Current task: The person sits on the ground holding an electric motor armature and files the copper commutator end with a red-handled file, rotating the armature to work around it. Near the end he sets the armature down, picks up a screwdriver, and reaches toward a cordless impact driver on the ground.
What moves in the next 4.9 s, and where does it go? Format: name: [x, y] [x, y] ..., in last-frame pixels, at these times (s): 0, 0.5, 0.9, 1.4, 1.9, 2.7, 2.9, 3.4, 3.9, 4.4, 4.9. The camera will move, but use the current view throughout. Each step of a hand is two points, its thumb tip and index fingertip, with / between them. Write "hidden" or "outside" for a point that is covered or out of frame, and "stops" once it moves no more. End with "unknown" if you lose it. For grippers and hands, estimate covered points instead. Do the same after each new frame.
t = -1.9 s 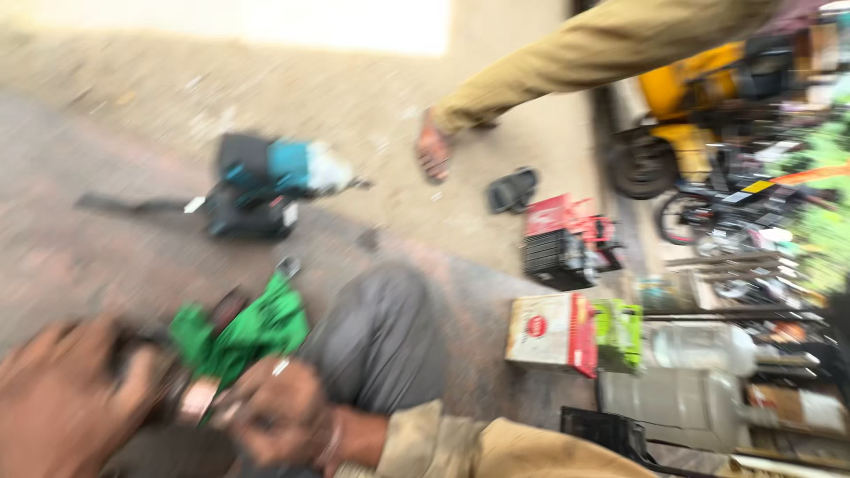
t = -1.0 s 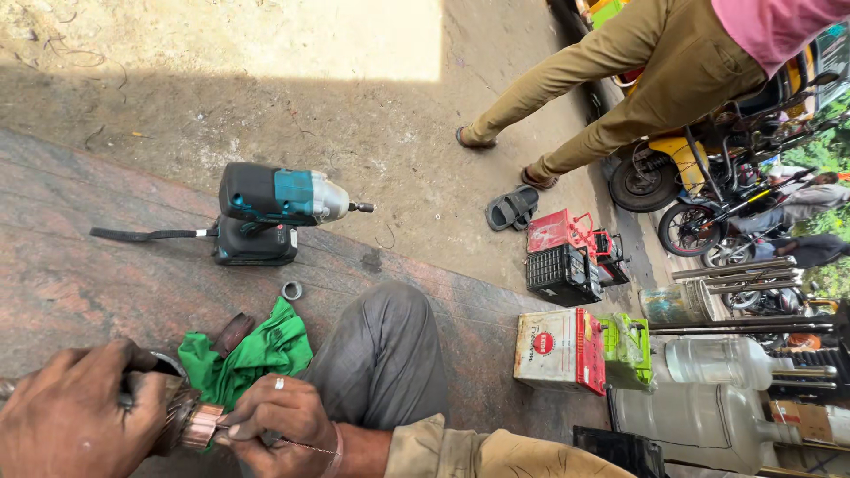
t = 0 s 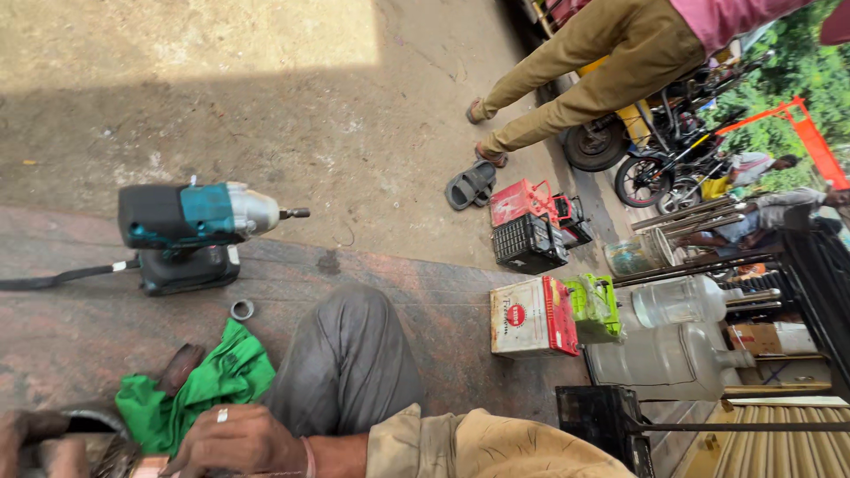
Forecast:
motor armature with copper commutator: [90, 458] outside outside outside outside outside outside outside stops
thin red file blade: [241, 470] [247, 475] outside outside outside outside outside outside outside outside outside
left hand: [79, 415]/[66, 406] [69, 450]/[45, 436] [72, 471]/[50, 464] [76, 476]/[55, 469] outside/[59, 471] outside/[64, 471] outside/[63, 468] outside/[67, 466] [96, 474]/[71, 461] [106, 467]/[73, 461] outside/[89, 468]
right hand: [206, 476]/[202, 470] outside outside outside outside outside outside outside outside outside outside

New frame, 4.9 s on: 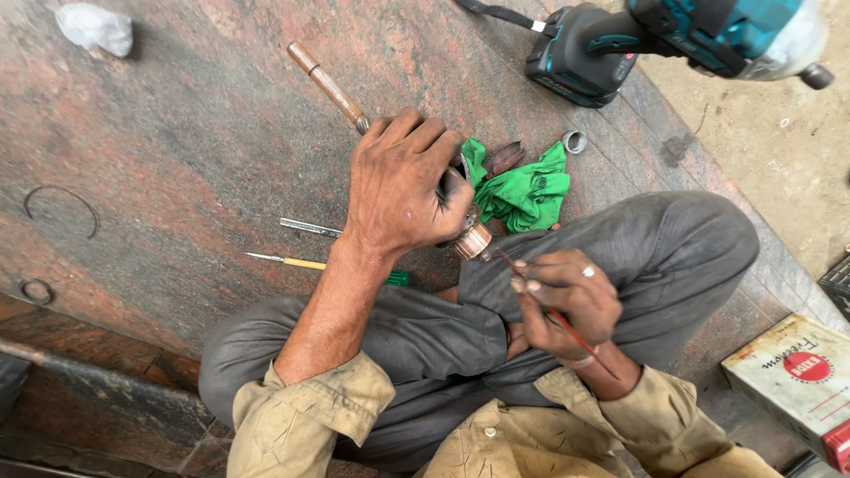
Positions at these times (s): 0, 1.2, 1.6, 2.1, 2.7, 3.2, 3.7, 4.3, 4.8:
thin red file blade: [560, 319] [541, 302] [525, 301] [532, 302] [520, 311] [529, 318] [550, 271] [564, 282] [553, 299]
right hand: [516, 276]/[539, 289] [503, 261]/[528, 279] [485, 258]/[509, 274] [493, 261]/[514, 276] [492, 269]/[501, 281] [496, 273]/[503, 279] [509, 252]/[531, 257] [519, 257]/[541, 261] [511, 269]/[534, 275]

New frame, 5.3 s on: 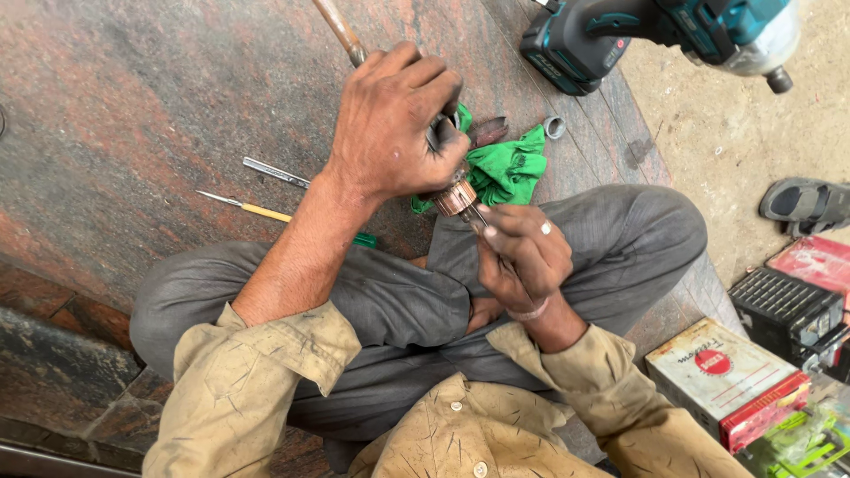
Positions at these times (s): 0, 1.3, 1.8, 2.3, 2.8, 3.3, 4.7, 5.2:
thin red file blade: [502, 260] [513, 272] [530, 270] [539, 239] [526, 243] [544, 254] [504, 274] [498, 271]
right hand: [477, 221]/[493, 234] [490, 233]/[503, 245] [493, 233]/[518, 237] [495, 213]/[523, 221] [485, 215]/[509, 223] [503, 226]/[527, 234] [481, 228]/[489, 238] [480, 235]/[484, 239]

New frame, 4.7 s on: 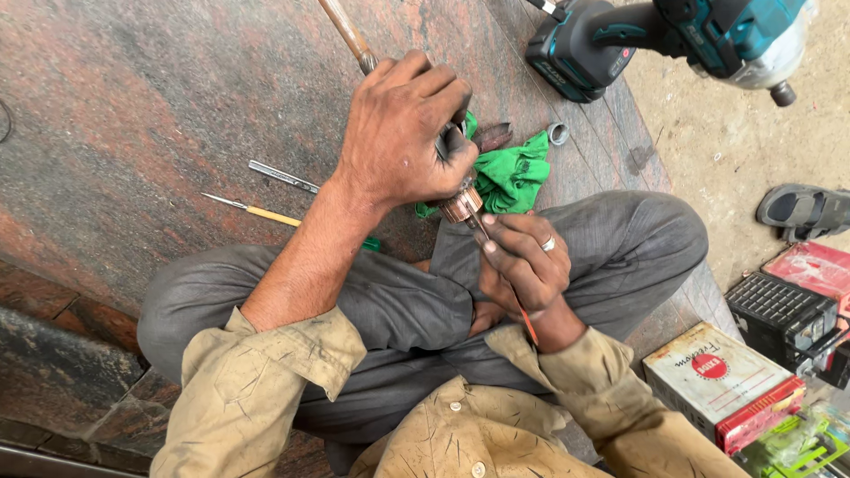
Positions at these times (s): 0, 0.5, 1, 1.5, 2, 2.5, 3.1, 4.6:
thin red file blade: [506, 279] [499, 276] [525, 261] [545, 258] [532, 248] [526, 268] [516, 259] [542, 261]
left hand: [457, 139]/[452, 107] [456, 139]/[451, 107] [462, 144]/[450, 109] [454, 146]/[454, 108] [448, 144]/[450, 109] [448, 139]/[448, 108] [445, 141]/[446, 113] [443, 129]/[440, 110]
right hand: [483, 234]/[492, 244] [482, 240]/[487, 245] [505, 229]/[520, 239] [501, 234]/[527, 237] [493, 221]/[517, 230] [491, 235]/[511, 243] [480, 227]/[505, 239] [496, 227]/[520, 228]

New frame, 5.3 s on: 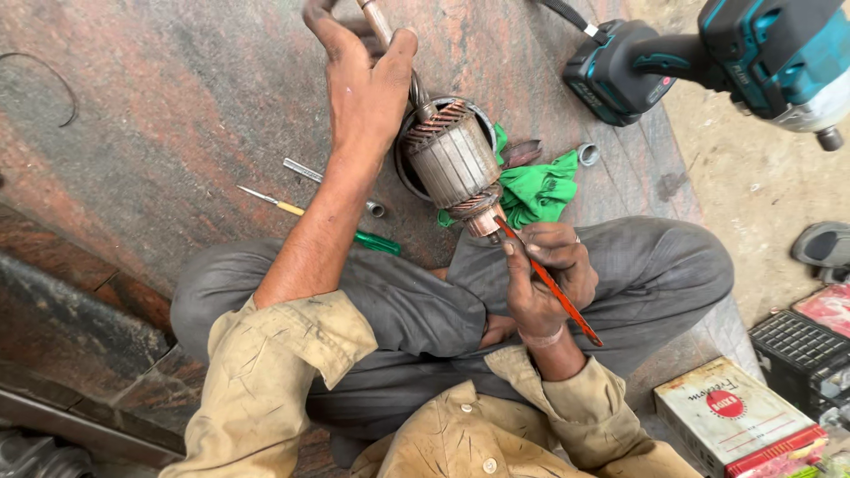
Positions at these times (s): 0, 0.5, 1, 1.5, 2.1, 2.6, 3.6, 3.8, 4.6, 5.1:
thin red file blade: [547, 280] [559, 277] [550, 268] [527, 301] [522, 289] [527, 295] [523, 296] [526, 293] [526, 292] [518, 292]
left hand: [408, 31]/outside [424, 35]/[414, 38] outside/[393, 35] outside/[390, 42] outside/[391, 30] outside/[391, 31] outside/[393, 29] outside/[390, 30] outside/[386, 31] outside/[379, 30]
right hand: [509, 237]/[539, 252] [517, 238]/[546, 237] [543, 238]/[538, 226] [506, 267]/[525, 278] [505, 260]/[523, 268] [506, 262]/[523, 271] [502, 260]/[517, 266] [507, 258]/[521, 267] [510, 258]/[525, 267] [500, 259]/[517, 267]

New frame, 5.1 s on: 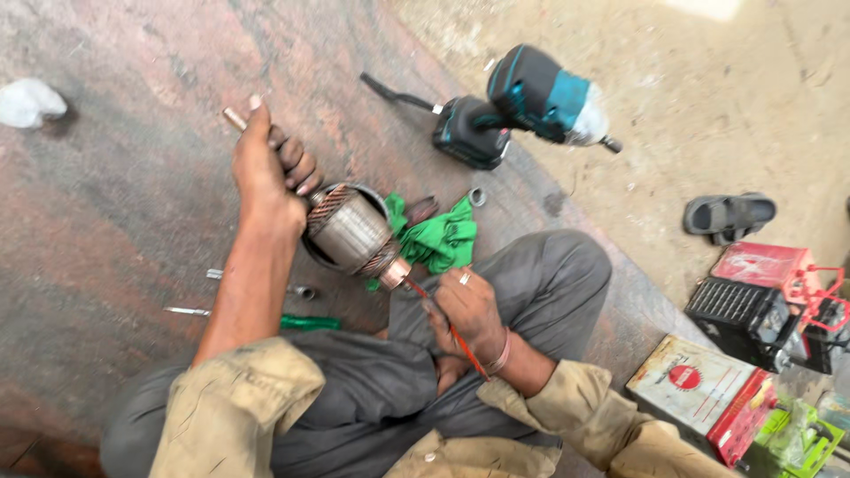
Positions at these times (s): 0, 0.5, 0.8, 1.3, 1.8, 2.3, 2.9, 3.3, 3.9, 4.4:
motor armature with copper commutator: [351, 232] [342, 237] [351, 240] [353, 246] stops
thin red file blade: [450, 329] [442, 326] [468, 325] [472, 319] [455, 330] [455, 335] [453, 344] [474, 329] [474, 321] [469, 329]
left hand: [249, 94]/[268, 145] [245, 106]/[262, 154] [251, 111]/[264, 157] [253, 121]/[264, 164] [262, 129]/[269, 163] [259, 130]/[268, 160] [262, 132]/[271, 160] [271, 131]/[279, 155] [407, 234]/[378, 227] [384, 241]/[372, 230]
right hand: [427, 304]/[442, 307] [414, 306]/[428, 301] [440, 308]/[453, 310] [437, 304]/[449, 303] [422, 309]/[437, 306] [430, 313]/[444, 312] [429, 320]/[444, 319] [447, 311]/[457, 312] [441, 303]/[452, 307] [437, 309]/[448, 307]

